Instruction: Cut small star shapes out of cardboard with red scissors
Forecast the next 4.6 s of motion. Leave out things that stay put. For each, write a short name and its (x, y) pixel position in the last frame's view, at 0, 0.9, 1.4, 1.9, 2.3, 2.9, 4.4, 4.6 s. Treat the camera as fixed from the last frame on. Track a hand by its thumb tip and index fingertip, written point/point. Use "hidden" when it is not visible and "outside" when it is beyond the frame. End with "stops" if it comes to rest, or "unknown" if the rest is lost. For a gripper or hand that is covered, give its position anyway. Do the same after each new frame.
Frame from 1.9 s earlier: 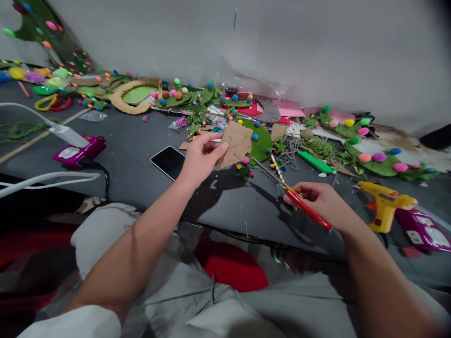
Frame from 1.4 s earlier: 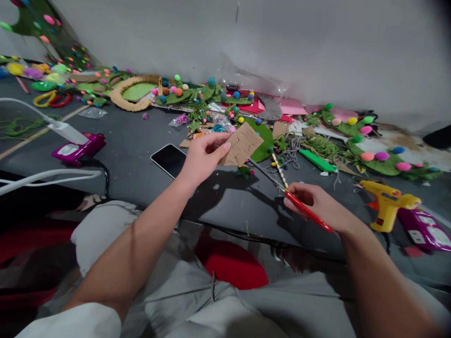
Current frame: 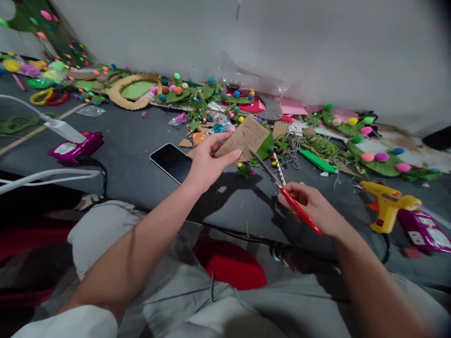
cardboard piece with drawn stars: (245, 140) (236, 136) (235, 148) (233, 150) (233, 149) (236, 144) (240, 147) (239, 147)
red and yellow handled scissors: (288, 195) (284, 195) (276, 192) (272, 190) (283, 182) (280, 198) stops
left hand: (243, 154)/(234, 137) (241, 145)/(232, 143) (251, 157)/(243, 150) (248, 157)/(242, 152) (247, 157)/(240, 149) (241, 156)/(226, 124) (245, 159)/(236, 129) (245, 160)/(236, 130)
right hand: (272, 201)/(284, 203) (267, 202)/(281, 203) (260, 194)/(272, 200) (256, 192)/(274, 202) (266, 184)/(277, 195) (263, 206)/(281, 211) (263, 204)/(280, 211) (262, 202)/(283, 211)

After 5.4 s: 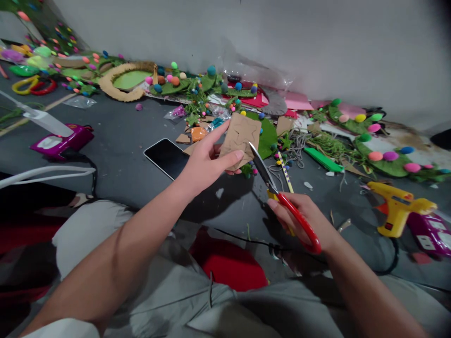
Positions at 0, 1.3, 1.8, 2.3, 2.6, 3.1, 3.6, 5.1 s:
cardboard piece with drawn stars: (241, 140) (240, 141) (241, 141) (227, 124) (257, 154) (261, 186) (244, 163) (251, 171)
red and yellow handled scissors: (281, 198) (279, 202) (279, 202) (286, 202) (324, 179) (302, 181) (329, 218) hidden
left hand: (245, 153)/(235, 119) (245, 154)/(234, 121) (246, 157)/(234, 123) (230, 139)/(219, 109) (256, 169)/(249, 141) (266, 191)/(266, 179) (246, 168)/(244, 150) (247, 172)/(254, 159)
right hand: (262, 206)/(282, 218) (263, 206)/(282, 219) (262, 207)/(282, 220) (269, 209)/(290, 222) (293, 182)/(296, 190) (265, 199)/(282, 196) (310, 225)/(322, 225) unknown

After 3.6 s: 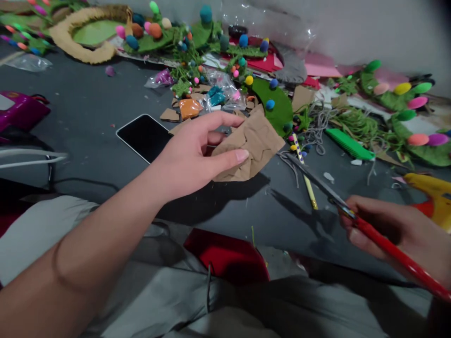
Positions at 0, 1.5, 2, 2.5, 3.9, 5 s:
cardboard piece with drawn stars: (250, 147) (260, 160) (260, 158) (252, 144) (256, 143) (257, 146)
red and yellow handled scissors: (359, 223) hidden hidden hidden (323, 211) (321, 212)
left hand: (254, 156)/(251, 129) (255, 162)/(265, 142) (256, 161)/(260, 139) (253, 150)/(246, 141) (264, 157)/(245, 141) (264, 158)/(245, 143)

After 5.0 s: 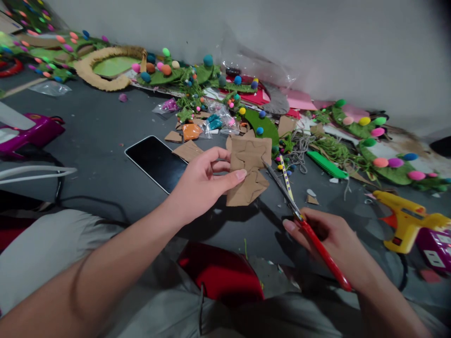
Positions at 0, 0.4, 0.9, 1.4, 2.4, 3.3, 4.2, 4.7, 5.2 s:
cardboard piece with drawn stars: (248, 169) (249, 170) (251, 171) (251, 171) (250, 167) (259, 184) (241, 129) (244, 132) (243, 132)
red and yellow handled scissors: (304, 224) (304, 225) (304, 225) (304, 225) (306, 227) (324, 194) (295, 219) stops
left hand: (254, 178)/(239, 165) (252, 176)/(239, 168) (252, 176)/(239, 169) (252, 177)/(238, 169) (249, 175)/(240, 163) (260, 177)/(251, 162) (231, 133)/(228, 130) (232, 139)/(232, 133) (229, 137)/(231, 131)
right hand: (280, 223)/(308, 239) (282, 221)/(310, 239) (286, 225)/(304, 240) (289, 230)/(301, 239) (284, 229)/(308, 244) (276, 196)/(295, 203) (274, 219)/(298, 234) stops

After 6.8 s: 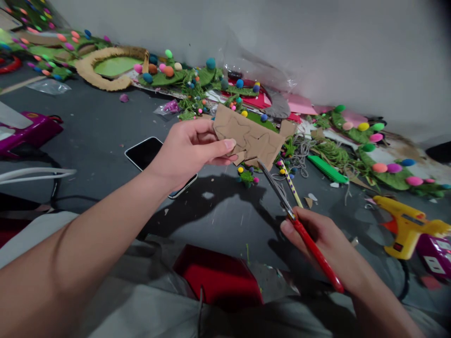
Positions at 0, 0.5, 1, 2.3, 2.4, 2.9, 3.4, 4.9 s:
cardboard piece with drawn stars: (248, 137) (251, 140) (250, 142) (248, 139) (248, 139) (262, 159) (251, 170) (257, 188)
red and yellow handled scissors: (296, 223) (298, 226) (298, 223) (310, 212) (311, 212) (312, 211) (302, 216) (296, 216)
left hand: (238, 145)/(237, 136) (240, 147)/(241, 137) (239, 150)/(240, 139) (250, 159)/(246, 150) (249, 159)/(249, 153) (264, 185)/(261, 180) (267, 179)/(262, 184) (277, 198)/(263, 196)
right hand: (275, 226)/(297, 239) (278, 222)/(303, 240) (282, 227)/(298, 238) (287, 205)/(306, 230) (288, 206)/(306, 230) (291, 207)/(305, 230) (280, 214)/(296, 230) (274, 212)/(293, 232)

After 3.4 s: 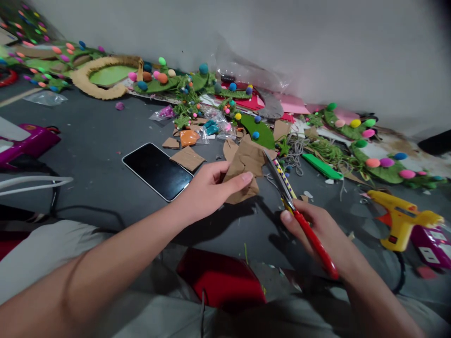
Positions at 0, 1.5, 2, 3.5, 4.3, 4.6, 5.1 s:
cardboard piece with drawn stars: (245, 171) (252, 189) (242, 182) (243, 174) stops
red and yellow handled scissors: (297, 214) (292, 214) (305, 210) (300, 217) (300, 215) (297, 213) (306, 210)
left hand: (260, 180)/(256, 185) (270, 197)/(257, 195) (258, 186)/(251, 171) (252, 179)/(245, 143) (256, 185)/(252, 149) (256, 184)/(251, 148) (252, 181)/(246, 154)
right hand: (275, 212)/(293, 228) (269, 211)/(289, 230) (284, 210)/(305, 226) (277, 215)/(305, 234) (278, 216)/(303, 233) (273, 212)/(304, 231) (283, 212)/(309, 229)

